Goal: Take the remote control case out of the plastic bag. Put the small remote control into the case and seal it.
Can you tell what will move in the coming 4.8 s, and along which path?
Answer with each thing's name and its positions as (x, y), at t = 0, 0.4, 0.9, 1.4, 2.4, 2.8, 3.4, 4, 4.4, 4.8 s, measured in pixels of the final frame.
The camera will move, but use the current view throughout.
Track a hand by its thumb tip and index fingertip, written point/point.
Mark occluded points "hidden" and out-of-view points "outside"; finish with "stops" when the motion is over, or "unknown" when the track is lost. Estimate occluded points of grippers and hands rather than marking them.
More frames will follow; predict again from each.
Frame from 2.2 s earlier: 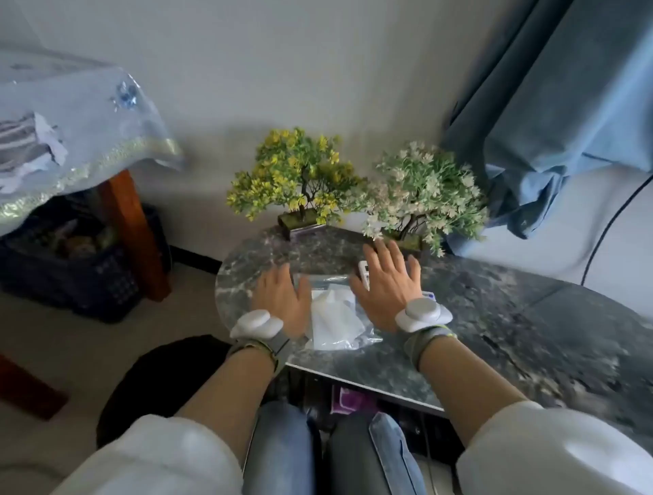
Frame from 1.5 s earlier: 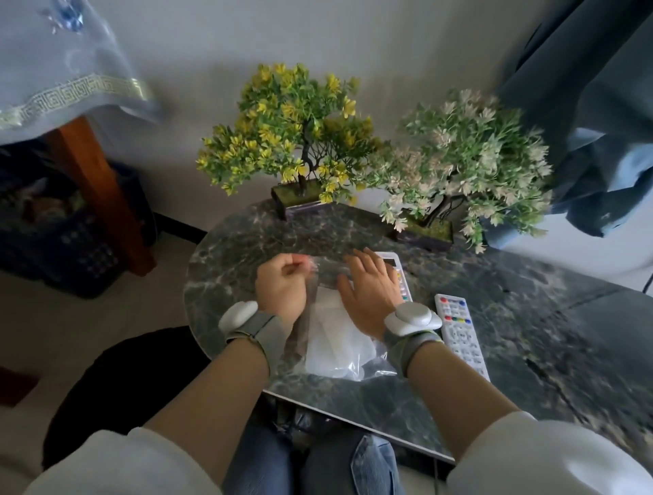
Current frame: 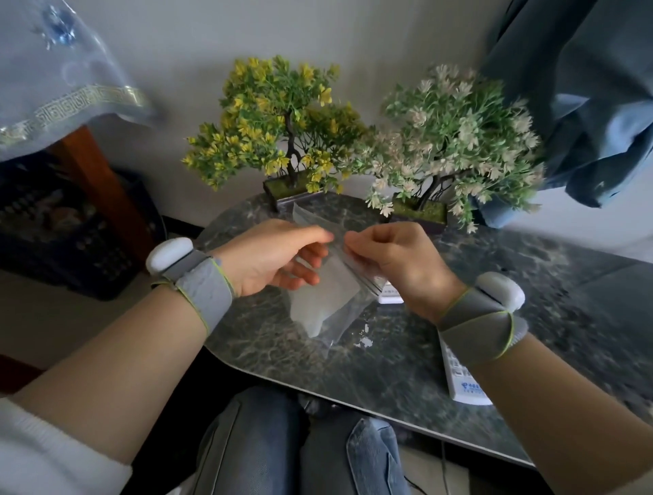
clear plastic zip bag: (326, 278) (321, 285) (312, 280) (300, 302) (273, 241) (265, 249) stops
small translucent remote case with ears: hidden hidden hidden hidden (352, 244) (328, 297) (329, 342) (318, 343) (329, 343) (322, 335)
small white remote with screen: (389, 294) (389, 294) (389, 294) (389, 294) (389, 294) (389, 294) (369, 268) (324, 338) (343, 339) (326, 356)
long translucent remote case: hidden hidden hidden hidden (279, 260) (270, 274) stops
left hand: (336, 234)/(328, 250) (322, 252)/(319, 263) (304, 255)/(294, 266) (308, 253)/(303, 272) (284, 222)/(288, 232) (309, 274)/(309, 271) (315, 319)/(306, 310) (318, 327)/(294, 304) (313, 317)/(290, 322) (298, 318)/(293, 328)
right hand: (344, 233)/(347, 256) (346, 254)/(352, 271) (366, 240)/(354, 240) (329, 263)/(348, 271) (385, 223)/(390, 215) (350, 300)/(354, 296) (371, 271)/(382, 274) (324, 355)/(346, 320) (350, 346)/(338, 320) (325, 360)/(320, 325)

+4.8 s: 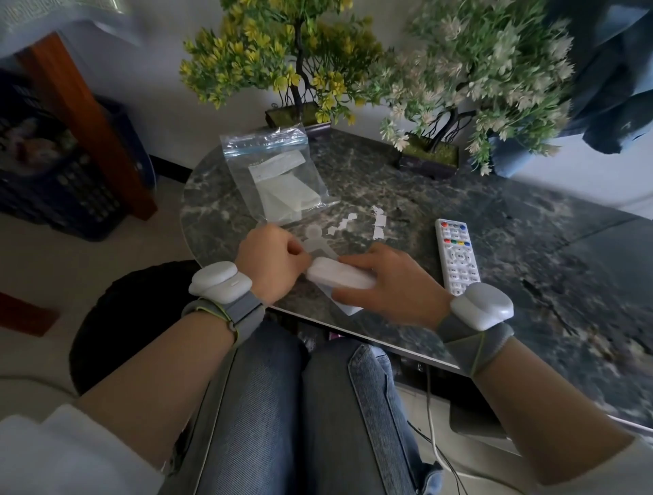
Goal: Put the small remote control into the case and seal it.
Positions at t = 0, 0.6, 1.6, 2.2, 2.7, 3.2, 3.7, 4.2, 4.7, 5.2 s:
small translucent remote case with ears: (329, 269) (329, 260) (340, 236) (335, 222) (325, 226) (321, 241) (321, 247) (331, 237) (338, 238) (336, 248)
small white remote with screen: (344, 275) (335, 263) (344, 239) (341, 226) (330, 225) (330, 237) (336, 241) (345, 227) (349, 226) (350, 228)
left hand: (304, 252)/(299, 262) (307, 247)/(304, 250) (317, 208)/(329, 217) (315, 194)/(327, 209) (301, 174)/(330, 212) (306, 185)/(327, 211) (307, 198)/(326, 230) (325, 209)/(341, 216) (329, 220)/(348, 224) (351, 237)/(351, 238)
right hand: (333, 290)/(327, 259) (326, 277)/(345, 248) (328, 252)/(348, 219) (333, 255)/(360, 240) (325, 258)/(349, 225) (332, 268)/(353, 226) (341, 265)/(352, 219) (358, 230)/(373, 188) (378, 201)/(369, 192) (389, 197)/(370, 202)

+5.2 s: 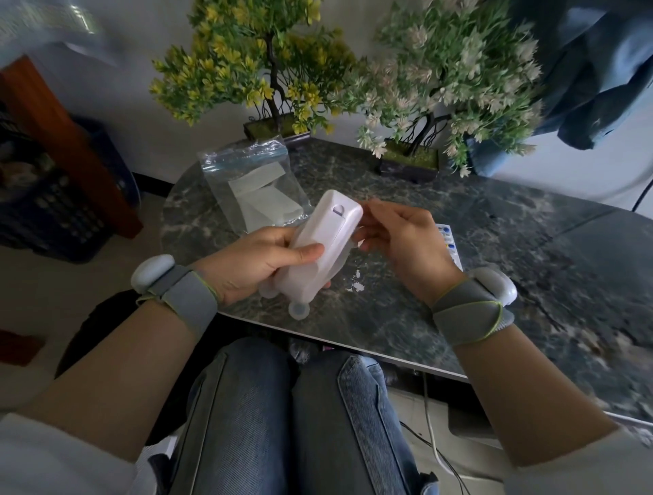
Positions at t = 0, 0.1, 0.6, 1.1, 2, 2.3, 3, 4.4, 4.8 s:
small translucent remote case with ears: (318, 260) (320, 261) (320, 269) (306, 280) (295, 267) (302, 265) (299, 257) (309, 227) (293, 243)
small white remote with screen: (319, 246) (321, 246) (326, 256) (315, 265) (303, 261) (307, 260) (304, 250) (308, 224) (295, 239)
left hand: (332, 249)/(333, 248) (327, 255)/(335, 244) (326, 277)/(341, 249) (336, 258)/(331, 268) (321, 254)/(302, 263) (329, 254)/(315, 252) (329, 227)/(329, 210) (327, 224)/(323, 205) (302, 221)/(312, 205)
right hand: (368, 206)/(350, 211) (359, 220)/(348, 216) (342, 256)/(361, 267) (347, 238)/(345, 246) (355, 238)/(363, 252) (351, 231)/(351, 237) (357, 227)/(353, 225) (345, 225)/(357, 237) (353, 210)/(344, 213)

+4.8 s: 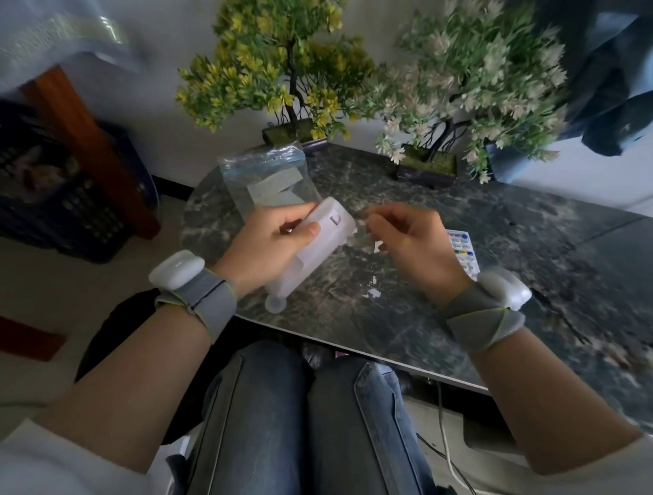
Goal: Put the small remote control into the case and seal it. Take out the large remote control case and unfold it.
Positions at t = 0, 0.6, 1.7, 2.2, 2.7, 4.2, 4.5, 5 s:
clear plastic zip bag: (269, 184) (269, 184) (269, 184) (269, 184) (296, 222) (289, 256) (298, 232) (279, 199)
small translucent remote case with ears: (311, 248) (328, 214) (379, 189) (374, 190) (367, 175) stops
small white remote with screen: (313, 244) (329, 213) (378, 191) (374, 193) (367, 177) stops
long translucent remote case: (281, 200) (281, 200) (281, 200) (281, 200) (287, 237) (288, 257) (335, 197) (362, 213)
left hand: (320, 226)/(330, 210) (334, 226)/(340, 184) (329, 198)/(330, 181) (288, 212)/(253, 190) (259, 235)/(270, 213) (266, 232)/(275, 228) (263, 233)/(276, 232) (239, 212)/(246, 203)
right hand: (371, 216)/(362, 218) (361, 220)/(358, 210) (383, 227)/(382, 221) (384, 216)/(387, 214) (358, 182)/(349, 176) (315, 233)/(312, 242) (375, 180)/(378, 185) (396, 190)/(398, 199)

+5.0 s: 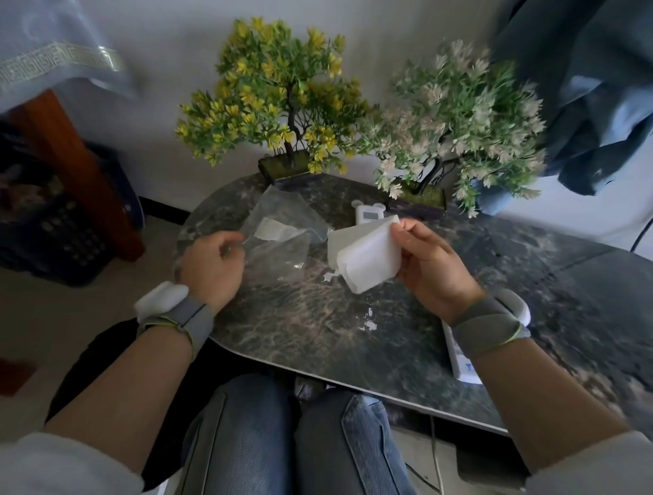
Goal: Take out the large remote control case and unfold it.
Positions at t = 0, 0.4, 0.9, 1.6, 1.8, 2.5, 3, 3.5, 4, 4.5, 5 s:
long translucent remote case: (365, 253) (359, 264) (358, 284) (331, 263) (327, 267) (351, 264) (339, 271) (322, 275) (353, 272) (342, 281) (347, 281)
long white remote with colored buttons: (459, 357) (459, 357) (459, 357) (459, 357) (459, 357) (459, 357) (459, 357) (459, 357) (459, 357) (459, 357) (451, 322)
left hand: (236, 243)/(242, 234) (286, 278)/(291, 267) (332, 245)/(340, 242) (309, 227)/(314, 225) (303, 226)/(304, 230) (278, 275)/(305, 278) (281, 258)/(294, 247) (293, 242)/(295, 215) (313, 292)/(308, 268) (287, 278)/(279, 251) (371, 338)/(352, 306)
right hand: (393, 226)/(396, 235) (377, 239)/(378, 240) (372, 288)/(364, 259) (370, 314)/(365, 302) (368, 304)/(361, 301) (407, 266)/(408, 263) (395, 285)/(379, 268) (346, 310)/(350, 316) (398, 287)/(397, 301) (369, 296)/(363, 302) (426, 309)/(454, 285)

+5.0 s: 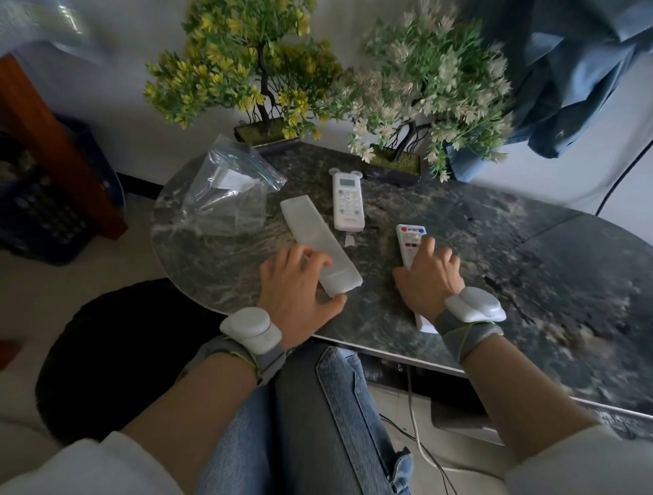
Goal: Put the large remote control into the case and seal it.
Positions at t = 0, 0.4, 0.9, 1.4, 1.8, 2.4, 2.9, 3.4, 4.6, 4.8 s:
long translucent remote case: (320, 243) (302, 230) (303, 227) (294, 231) (304, 220) (318, 196) (309, 195) (306, 193) (316, 187) (321, 183)
long white remote with colored buttons: (418, 278) (367, 299) (353, 296) (370, 300) (369, 301) (325, 268) (293, 263) (276, 256) (274, 254) (274, 260)
left hand: (344, 295)/(327, 267) (304, 265)/(298, 257) (305, 259)/(300, 249) (316, 266)/(319, 258) (325, 265)/(328, 259) (327, 280)/(333, 290) (307, 280)/(322, 275) (287, 271)/(316, 271) (296, 265)/(294, 283) (299, 288)/(286, 290)
right hand: (398, 269)/(424, 247) (328, 301)/(341, 278) (314, 295)/(321, 248) (321, 277)/(333, 256) (331, 293)/(342, 241) (322, 237)/(316, 236) (332, 226)/(328, 223) (326, 219)/(323, 224) (320, 202)/(319, 205) (315, 209)/(314, 216)

